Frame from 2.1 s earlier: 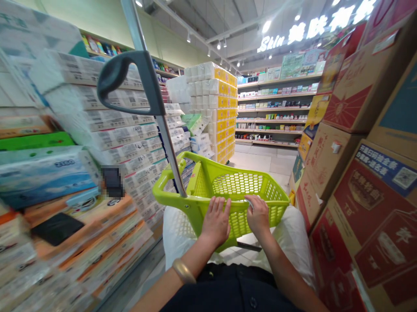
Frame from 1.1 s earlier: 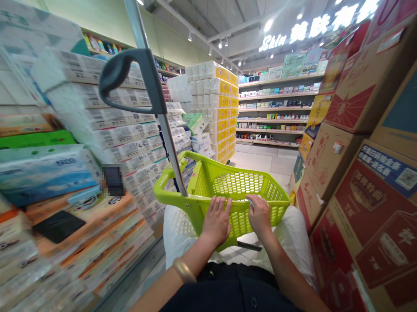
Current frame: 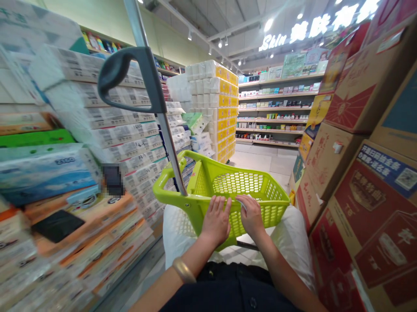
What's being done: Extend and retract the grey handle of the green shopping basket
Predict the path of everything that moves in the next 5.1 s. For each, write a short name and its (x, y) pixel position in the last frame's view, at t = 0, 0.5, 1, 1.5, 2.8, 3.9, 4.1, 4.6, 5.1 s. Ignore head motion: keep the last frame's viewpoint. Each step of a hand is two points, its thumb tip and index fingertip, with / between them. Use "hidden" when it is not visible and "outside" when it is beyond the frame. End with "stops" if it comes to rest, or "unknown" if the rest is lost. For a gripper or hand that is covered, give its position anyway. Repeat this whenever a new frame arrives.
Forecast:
green shopping basket cart: (222, 192) (221, 192) (221, 191) (222, 191) (220, 190) (217, 186) (216, 186) (214, 184) (214, 183)
small white wipe: (242, 204) (239, 203) (246, 203) (250, 201) (246, 200) (256, 204) (243, 204) (241, 212) (241, 210)
left hand: (228, 220)/(231, 199) (227, 221)/(231, 199) (227, 221)/(231, 199) (227, 221)/(231, 199) (226, 217)/(229, 197) (216, 207)/(219, 189) (227, 219)/(231, 198) (220, 216)/(226, 197) (217, 211)/(225, 197)
right hand: (243, 207)/(234, 199) (241, 208)/(232, 199) (247, 206)/(238, 198) (252, 206)/(244, 197) (249, 205)/(241, 197) (258, 207)/(251, 201) (246, 210)/(238, 202) (247, 220)/(238, 208) (247, 219)/(238, 207)

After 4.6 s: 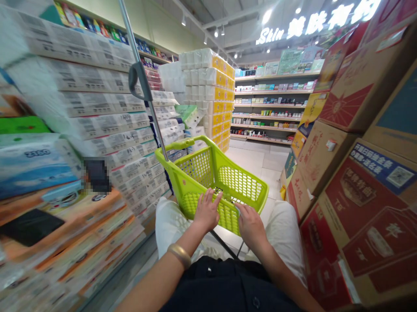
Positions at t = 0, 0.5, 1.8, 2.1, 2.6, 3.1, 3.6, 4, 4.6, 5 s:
small white wipe: (237, 208) (237, 207) (256, 210) (230, 202) (235, 202) (248, 208) (253, 210) (244, 208) (251, 210) (234, 205)
left hand: (216, 212)/(222, 193) (213, 207)/(221, 194) (231, 203)/(229, 201) (228, 203)/(229, 199) (227, 204)/(229, 198) (227, 206)/(229, 198) (227, 207)/(229, 199) stops
right hand: (243, 216)/(234, 204) (243, 215)/(234, 204) (260, 221)/(251, 207) (237, 213)/(227, 200) (243, 214)/(233, 201) (252, 217)/(245, 204) (259, 219)/(250, 205) (249, 218)/(240, 203) (256, 218)/(248, 205) (239, 213)/(231, 200)

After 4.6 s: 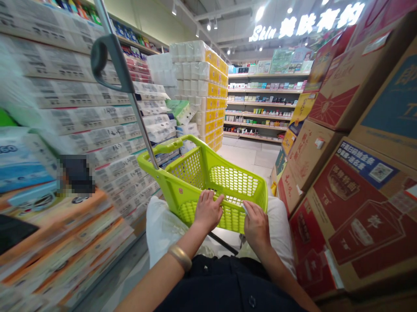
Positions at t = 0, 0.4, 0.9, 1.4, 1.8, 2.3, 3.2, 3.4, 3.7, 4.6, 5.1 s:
small white wipe: (245, 207) (228, 203) (229, 201) (249, 209) (230, 204) (240, 206) (234, 205) (241, 206) (230, 205) (246, 208) (236, 206)
left hand: (220, 207)/(223, 197) (219, 207)/(222, 196) (220, 207)/(223, 196) (219, 208)/(223, 197) (218, 208)/(223, 196) (219, 209)/(224, 196) (218, 210)/(223, 196) (217, 211)/(223, 197) (217, 211)/(222, 197) (219, 211)/(223, 198) (212, 202)/(218, 189)
right hand: (250, 215)/(242, 202) (234, 211)/(225, 198) (236, 212)/(228, 200) (255, 217)/(246, 206) (236, 213)/(227, 201) (245, 214)/(237, 202) (241, 213)/(232, 200) (246, 213)/(238, 201) (237, 214)/(227, 201) (251, 214)/(243, 204) (242, 215)/(233, 202)

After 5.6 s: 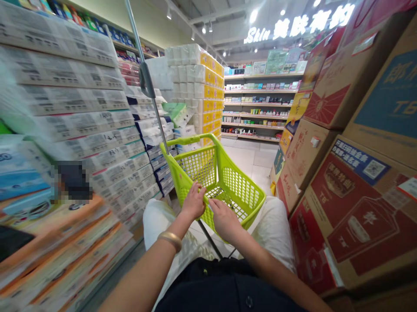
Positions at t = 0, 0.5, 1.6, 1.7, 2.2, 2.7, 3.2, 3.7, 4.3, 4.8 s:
small white wipe: (211, 205) (215, 213) (223, 218) (216, 211) (222, 218) (225, 219) (227, 221) (224, 216) (233, 219) (228, 222)
left hand: (201, 201)/(207, 191) (201, 205)/(207, 195) (202, 207)/(208, 196) (202, 207)/(208, 197) (202, 207)/(208, 195) (203, 206)/(208, 194) (203, 206)/(208, 194) (202, 204)/(208, 192) (233, 238)/(235, 212) (228, 231)/(225, 212)
right hand: (217, 215)/(208, 200) (224, 226)/(211, 212) (227, 232)/(213, 225) (221, 224)/(207, 218) (226, 230)/(212, 223) (229, 231)/(216, 224) (232, 233)/(216, 225) (229, 227)/(213, 218) (235, 227)/(228, 216) (232, 226)/(224, 219)

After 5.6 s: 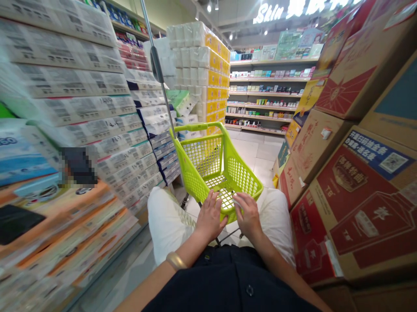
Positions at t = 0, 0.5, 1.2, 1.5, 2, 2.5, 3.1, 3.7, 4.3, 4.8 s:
green shopping basket cart: (214, 170) (214, 170) (214, 170) (214, 170) (219, 170) (225, 171) (219, 171) stops
small white wipe: (237, 202) (236, 202) (235, 201) (225, 207) (227, 202) (238, 200) (250, 196) (236, 201) (227, 205) (226, 205)
right hand: (238, 204)/(232, 197) (238, 205)/(231, 199) (238, 204)/(232, 199) (229, 210)/(222, 205) (231, 206)/(223, 201) (241, 203)/(234, 198) (250, 199)/(244, 193) (238, 205)/(231, 199) (233, 210)/(224, 204) (231, 211)/(222, 204)

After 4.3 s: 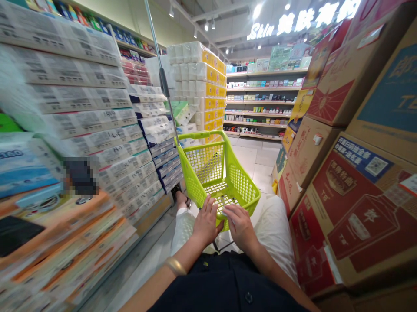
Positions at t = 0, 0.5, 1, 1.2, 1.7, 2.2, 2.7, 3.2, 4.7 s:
small white wipe: (225, 211) (225, 212) (226, 211) (244, 204) stops
right hand: (231, 217)/(222, 211) (230, 218)/(221, 211) (232, 219)/(222, 210) (247, 209)/(239, 200) (249, 211)/(241, 201) (253, 211)/(246, 197) (253, 211)/(245, 197) (252, 210)/(242, 200) (248, 211)/(240, 200)

